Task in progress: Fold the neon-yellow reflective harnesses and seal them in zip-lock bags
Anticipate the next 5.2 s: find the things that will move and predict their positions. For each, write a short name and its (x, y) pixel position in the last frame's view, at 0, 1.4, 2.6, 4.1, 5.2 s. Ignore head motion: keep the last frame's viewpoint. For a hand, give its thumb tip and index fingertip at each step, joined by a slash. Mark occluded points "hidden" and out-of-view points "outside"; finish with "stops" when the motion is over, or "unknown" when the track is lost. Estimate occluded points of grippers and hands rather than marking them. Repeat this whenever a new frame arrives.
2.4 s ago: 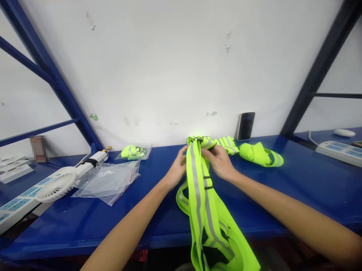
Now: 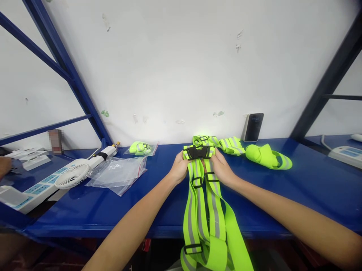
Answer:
left hand: (200, 156)/(197, 151) (199, 155)/(197, 152) (197, 153)/(193, 151) (199, 153)/(200, 155) (205, 160)/(204, 154)
right hand: (207, 151)/(203, 150) (205, 152)/(204, 157) (203, 153)/(202, 154) (206, 152)/(204, 142) (208, 157)/(207, 153)

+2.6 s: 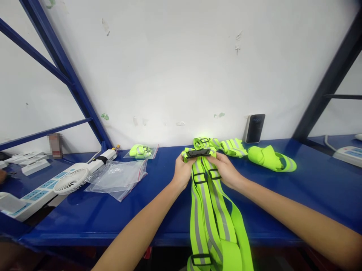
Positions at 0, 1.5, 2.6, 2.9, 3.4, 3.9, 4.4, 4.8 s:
neon-yellow reflective harness: (212, 209) (216, 213) (216, 214) (216, 216) (217, 214) (218, 212) (215, 212) (214, 212)
left hand: (199, 155)/(195, 154) (201, 156)/(202, 157) (207, 163)/(206, 157) (209, 168)/(207, 157) (207, 164)/(205, 153) (209, 162)/(213, 164) (215, 170)/(216, 165) (216, 170)/(215, 166)
right hand: (205, 156)/(203, 156) (208, 154)/(206, 144) (210, 160)/(209, 156) (211, 161)/(205, 145) (210, 155)/(209, 143) unknown

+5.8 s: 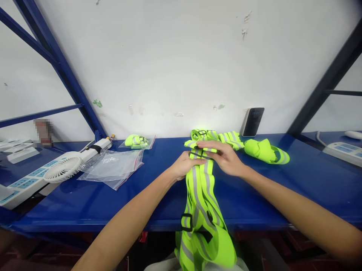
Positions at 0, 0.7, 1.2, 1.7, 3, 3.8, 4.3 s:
neon-yellow reflective harness: (202, 202) (199, 201) (200, 200) (204, 193) (214, 189) (210, 194) (210, 194)
left hand: (209, 162)/(206, 158) (203, 160)/(202, 149) (202, 158)/(202, 152) (200, 154)/(199, 147) (204, 156)/(207, 160) (206, 159)/(201, 152) (207, 159)/(208, 153)
right hand: (208, 153)/(199, 146) (202, 159)/(197, 153) (201, 158)/(198, 142) (205, 152)/(201, 141) (218, 151)/(204, 141) (214, 153)/(203, 144) (210, 154)/(199, 147)

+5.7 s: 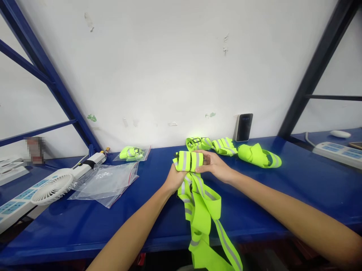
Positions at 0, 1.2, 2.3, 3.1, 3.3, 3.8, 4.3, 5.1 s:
neon-yellow reflective harness: (198, 196) (202, 195) (198, 180) (194, 176) (198, 183) (195, 179) (194, 171) (193, 173)
left hand: (194, 168)/(194, 161) (189, 157)/(193, 156) (192, 160)/(185, 149) (188, 157)/(176, 142) (193, 162)/(180, 143) (193, 166)/(186, 153) (193, 161)/(187, 155) (187, 154)/(185, 154)
right hand: (196, 171)/(191, 154) (203, 162)/(192, 153) (193, 166)/(190, 162) (195, 158)/(187, 156) (206, 146)/(193, 148) (198, 165)/(193, 153) (198, 162)/(194, 146) (203, 165)/(191, 153)

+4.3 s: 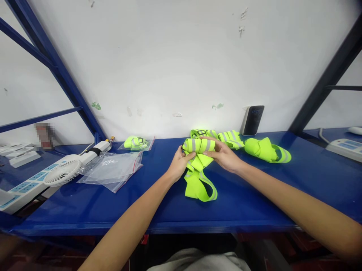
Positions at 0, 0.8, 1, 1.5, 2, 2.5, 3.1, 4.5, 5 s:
neon-yellow reflective harness: (199, 162) (197, 164) (197, 163) (200, 158) (197, 155) (198, 156) (197, 157) (197, 151) (196, 150)
left hand: (198, 152)/(191, 146) (192, 145)/(189, 146) (190, 143)/(187, 147) (194, 145)/(186, 143) (196, 150)/(185, 141) (196, 156)/(187, 135) (197, 157)/(190, 140) (190, 145)/(184, 135) (190, 146)/(181, 134)
right hand: (203, 154)/(199, 137) (207, 157)/(196, 144) (205, 158)/(196, 142) (198, 153)/(198, 153) (199, 157)/(193, 146) (202, 153)/(197, 145) (200, 155)/(198, 145) (202, 154)/(203, 151) (209, 150)/(203, 144)

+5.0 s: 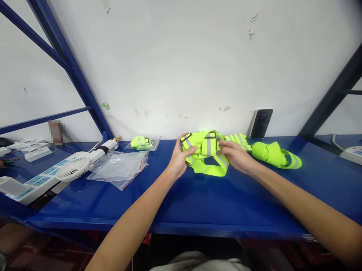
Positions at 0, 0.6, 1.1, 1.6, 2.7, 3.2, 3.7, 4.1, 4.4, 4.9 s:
neon-yellow reflective harness: (204, 151) (200, 148) (207, 151) (210, 155) (213, 151) (211, 149) (213, 146) (209, 152) stops
left hand: (198, 147)/(189, 134) (200, 147)/(188, 135) (207, 154)/(197, 139) (211, 158)/(202, 138) (200, 145)/(196, 142) (202, 150)/(191, 136) (196, 145)/(190, 138) (190, 149)/(188, 140) (193, 145)/(193, 141) (194, 148)/(198, 140)
right hand: (216, 152)/(210, 145) (218, 144)/(212, 137) (212, 152)/(210, 141) (213, 149)/(206, 146) (219, 140)/(208, 139) (222, 138)/(215, 134) (224, 136)/(219, 131) (217, 145)/(213, 140) (221, 139)/(217, 136) (217, 142)/(214, 136)

